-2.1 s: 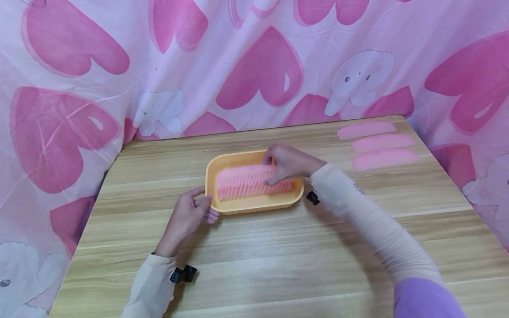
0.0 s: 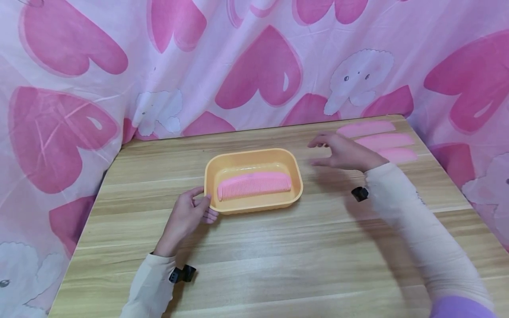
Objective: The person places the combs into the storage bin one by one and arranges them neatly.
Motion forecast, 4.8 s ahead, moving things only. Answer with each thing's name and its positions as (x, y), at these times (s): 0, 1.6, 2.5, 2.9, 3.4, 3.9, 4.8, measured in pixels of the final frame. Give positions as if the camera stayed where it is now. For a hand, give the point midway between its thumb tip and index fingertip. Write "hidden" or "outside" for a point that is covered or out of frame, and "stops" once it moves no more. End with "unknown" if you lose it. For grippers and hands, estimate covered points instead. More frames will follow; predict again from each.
pink plastic comb: (394, 155) (383, 158) (375, 162) (361, 165) (349, 167) (344, 168) (336, 168)
right hand: (312, 156) (375, 145) (384, 163) (370, 167) (358, 170) (354, 171) (346, 171)

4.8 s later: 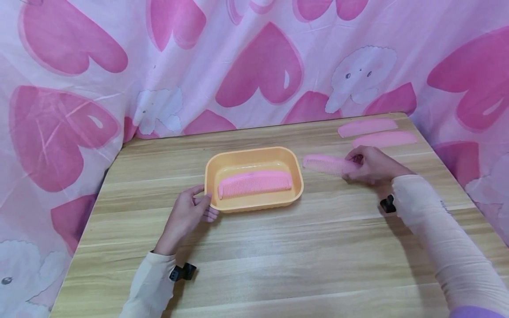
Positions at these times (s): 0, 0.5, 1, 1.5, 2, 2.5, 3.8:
pink plastic comb: (337, 167) (337, 157) (323, 149) (301, 148) (274, 153) (255, 168) (255, 181)
right hand: (348, 170) (347, 160) (337, 155) (317, 150) (289, 155) (269, 169) (265, 178)

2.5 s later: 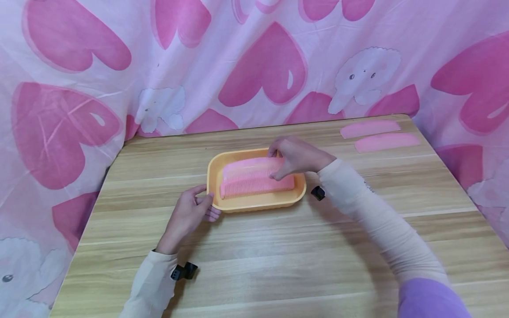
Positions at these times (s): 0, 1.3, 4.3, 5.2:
pink plastic comb: (258, 168) (257, 181) stops
pink plastic comb: (387, 141) (387, 141) (374, 146) (354, 156)
right hand: (272, 169) (268, 178) (374, 149) (361, 156)

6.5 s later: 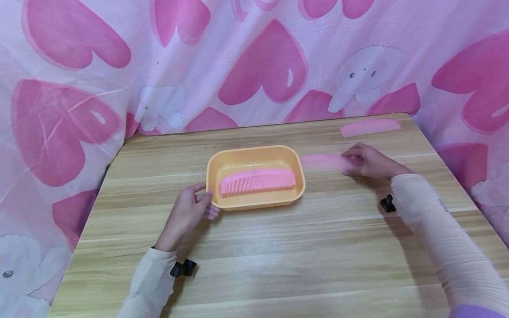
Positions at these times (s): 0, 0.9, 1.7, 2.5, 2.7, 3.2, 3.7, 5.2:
pink plastic comb: (336, 163) (332, 164) (329, 151) (295, 151) (279, 156) (258, 168) (256, 175) (259, 179)
right hand: (345, 165) (342, 168) (344, 156) (313, 156) (299, 159) (275, 170) (272, 177) (293, 154)

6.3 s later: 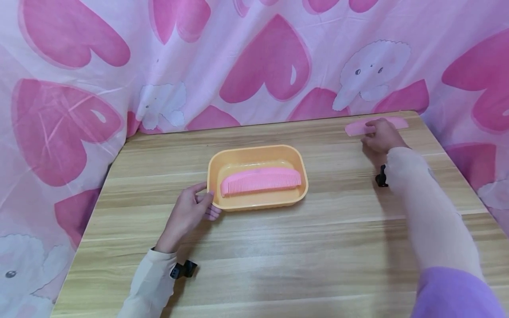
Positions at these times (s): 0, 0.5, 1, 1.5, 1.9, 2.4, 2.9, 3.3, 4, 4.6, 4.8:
pink plastic comb: (376, 125) (375, 126) (373, 129) (366, 135) (362, 141) (356, 148) (350, 155) (346, 156) (339, 161) (346, 149) (346, 148)
right hand: (367, 131) (370, 134) (368, 135) (363, 143) (359, 144) (356, 149) (354, 155) (356, 157) (348, 164) (349, 163) (353, 158)

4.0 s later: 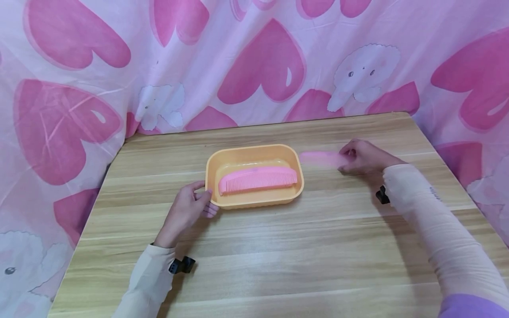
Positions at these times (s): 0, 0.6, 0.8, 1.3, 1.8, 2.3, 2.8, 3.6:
pink plastic comb: (333, 160) (340, 148) (340, 148) (341, 148) (339, 150) (338, 143) (298, 140) (260, 172)
right hand: (342, 163) (344, 161) (347, 157) (348, 154) (345, 158) (346, 148) (310, 146) (270, 171)

